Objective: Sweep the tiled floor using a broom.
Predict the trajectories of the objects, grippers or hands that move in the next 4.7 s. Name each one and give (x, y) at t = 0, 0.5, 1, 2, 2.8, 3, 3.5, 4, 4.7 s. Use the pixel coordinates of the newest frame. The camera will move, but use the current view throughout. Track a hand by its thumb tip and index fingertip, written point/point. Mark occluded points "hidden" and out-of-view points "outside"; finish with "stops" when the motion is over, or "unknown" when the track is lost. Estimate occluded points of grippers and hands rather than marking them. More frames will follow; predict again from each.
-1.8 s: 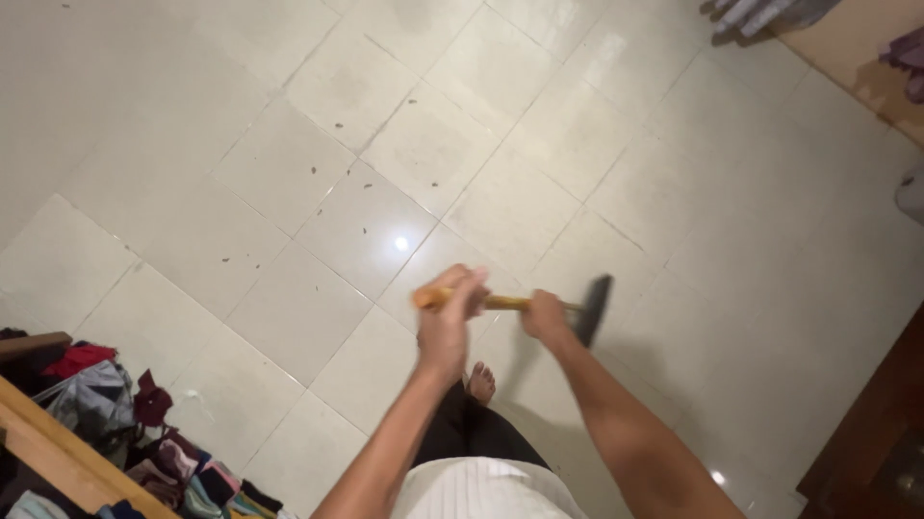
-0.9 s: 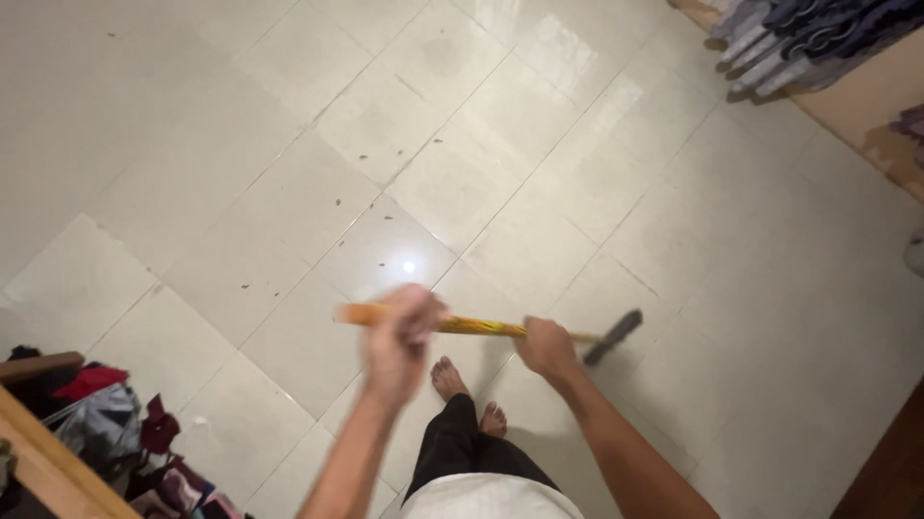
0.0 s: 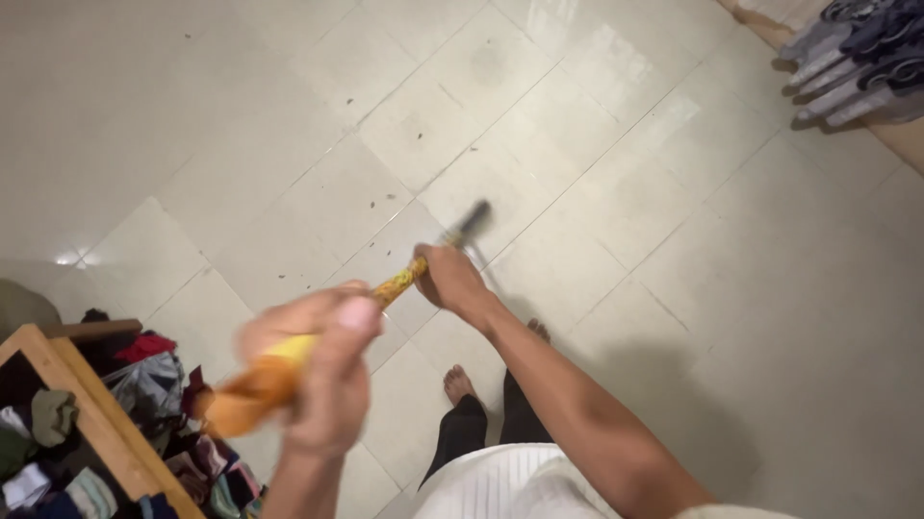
yellow-handled broom: (417, 268) (635, 320) (501, 229) (607, 267) (636, 228) (673, 261) (522, 133) (600, 170) (504, 86)
left hand: (358, 316)/(338, 378) (605, 279)/(600, 303) (535, 216)/(511, 270) (617, 211)/(610, 248) (583, 149)/(579, 189) (654, 196)/(647, 222) (566, 51)/(541, 112) (566, 63)/(563, 96) outside/(508, 51)
right hand: (419, 278)/(421, 271) (629, 329)/(633, 332) (483, 243)/(487, 245) (593, 283)/(596, 284) (611, 255)/(626, 255) (648, 282)/(660, 284) (498, 167)/(500, 171) (592, 213)/(600, 213) (484, 133)/(485, 140)

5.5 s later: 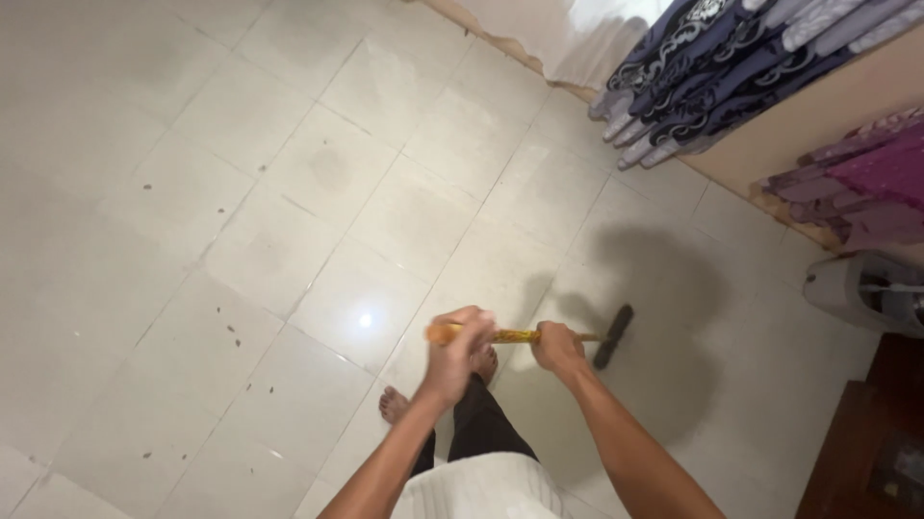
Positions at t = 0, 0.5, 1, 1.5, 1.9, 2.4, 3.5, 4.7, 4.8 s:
yellow-handled broom: (530, 336) (402, 281) (535, 286) (533, 266) (494, 209) (581, 245) (594, 189) (640, 158) (623, 153)
left hand: (474, 313)/(468, 347) (444, 285)/(415, 339) (476, 249)/(471, 292) (568, 241)/(555, 286) (586, 198)/(548, 255) (576, 196)/(557, 226) (573, 121)/(562, 150) (630, 79)/(625, 105) (629, 68)/(626, 96)
right hand: (533, 342)/(534, 341) (386, 296)/(390, 296) (528, 308)/(532, 302) (519, 277)/(518, 279) (463, 241)/(465, 241) (580, 268)/(577, 266) (590, 222)/(588, 221) (622, 197)/(620, 198) (607, 193)/(604, 195)

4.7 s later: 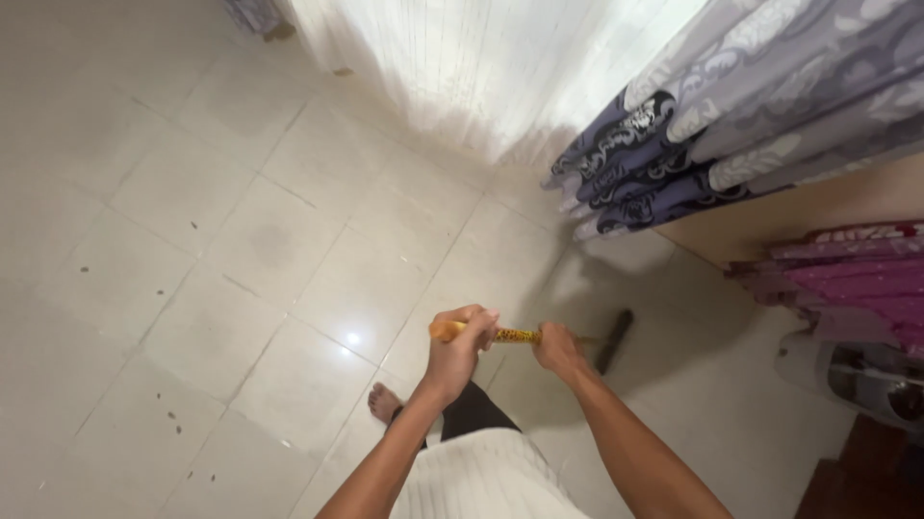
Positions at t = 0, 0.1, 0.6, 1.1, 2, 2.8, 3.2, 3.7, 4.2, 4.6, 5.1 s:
yellow-handled broom: (530, 336) (510, 333) (366, 268) (502, 292) (400, 189) (535, 176) (403, 141) (526, 194) (362, 142) (480, 183) (356, 177)
left hand: (480, 309)/(472, 340) (473, 305)/(468, 338) (354, 277)/(339, 337) (453, 245)/(444, 276) (257, 116)/(259, 181) (514, 117)/(512, 152) (342, 109)/(359, 161) (478, 148)/(482, 178) (301, 116)/(319, 167) (403, 156)/(411, 190) (291, 124)/(312, 178)
right hand: (534, 340)/(534, 338) (517, 337)/(516, 336) (361, 289)/(367, 279) (509, 307)/(511, 305) (420, 229)/(427, 222) (543, 203)/(544, 202) (414, 170)/(418, 163) (538, 214)/(538, 211) (379, 175)/(383, 169) (496, 204)/(498, 201) (372, 208)/(376, 200)

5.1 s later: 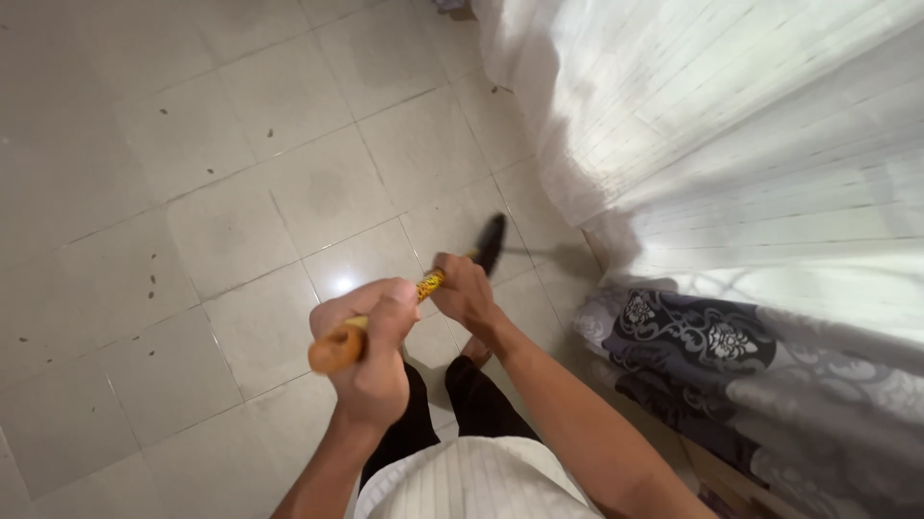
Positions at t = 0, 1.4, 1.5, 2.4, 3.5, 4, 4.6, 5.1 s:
yellow-handled broom: (432, 281) (305, 135) (324, 135) (380, 76) (418, 74) (399, 95) (425, 61) outside
left hand: (398, 286)/(384, 341) (235, 102)/(216, 185) (174, 65)/(187, 158) outside/(337, 56) outside/(309, 39) (406, 3)/(372, 69) outside outside
right hand: (430, 277)/(438, 272) (334, 174)/(335, 150) (360, 174)/(364, 166) (398, 123)/(402, 121) (436, 134)/(442, 130) (398, 155)/(404, 154) (449, 115)/(453, 119) (330, 82)/(341, 88)

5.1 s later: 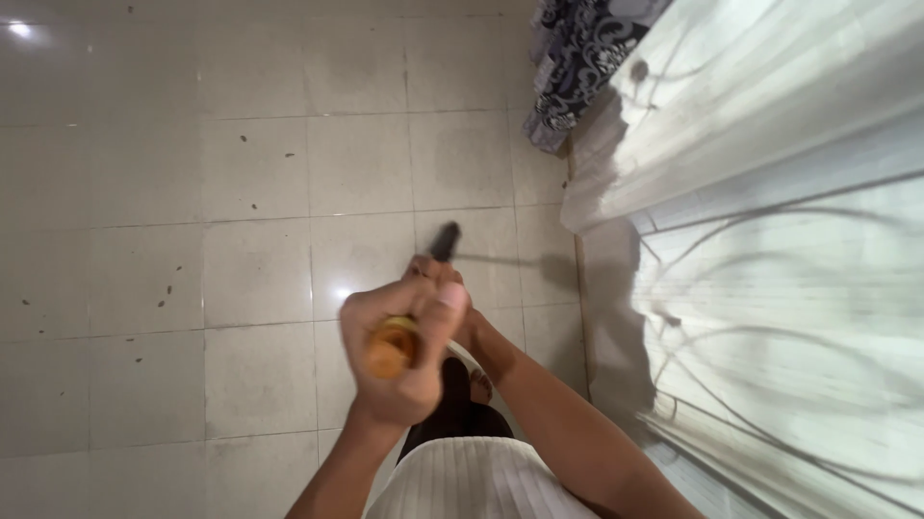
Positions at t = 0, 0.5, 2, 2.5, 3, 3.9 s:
yellow-handled broom: (422, 281) (481, 260) (468, 58) (524, 118) (469, 13) outside
left hand: (443, 290)/(416, 348) (403, 201)/(392, 251) outside/(477, 41) outside/(500, 31) outside outside
right hand: (416, 306)/(424, 303) (491, 266)/(496, 268) (452, 109)/(456, 115) (510, 166)/(518, 169) (456, 90)/(464, 95) (386, 25)/(394, 46)

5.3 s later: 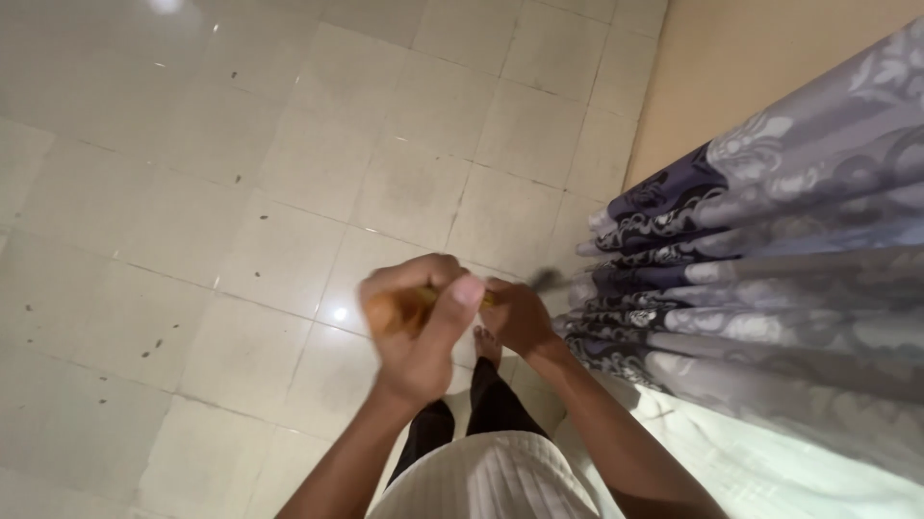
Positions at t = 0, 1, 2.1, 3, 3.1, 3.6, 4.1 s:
yellow-handled broom: (487, 298) (400, 265) (223, 373) (200, 479) (161, 510) outside (86, 424)
left hand: (485, 292)/(463, 331) (423, 240)/(390, 302) (283, 389)/(274, 387) (245, 406)/(262, 415) (234, 440)/(244, 449) outside (135, 366)/(162, 377)
right hand: (479, 305)/(489, 313) (397, 282)/(401, 280) (99, 403)/(113, 395) outside outside outside outside/(16, 496)

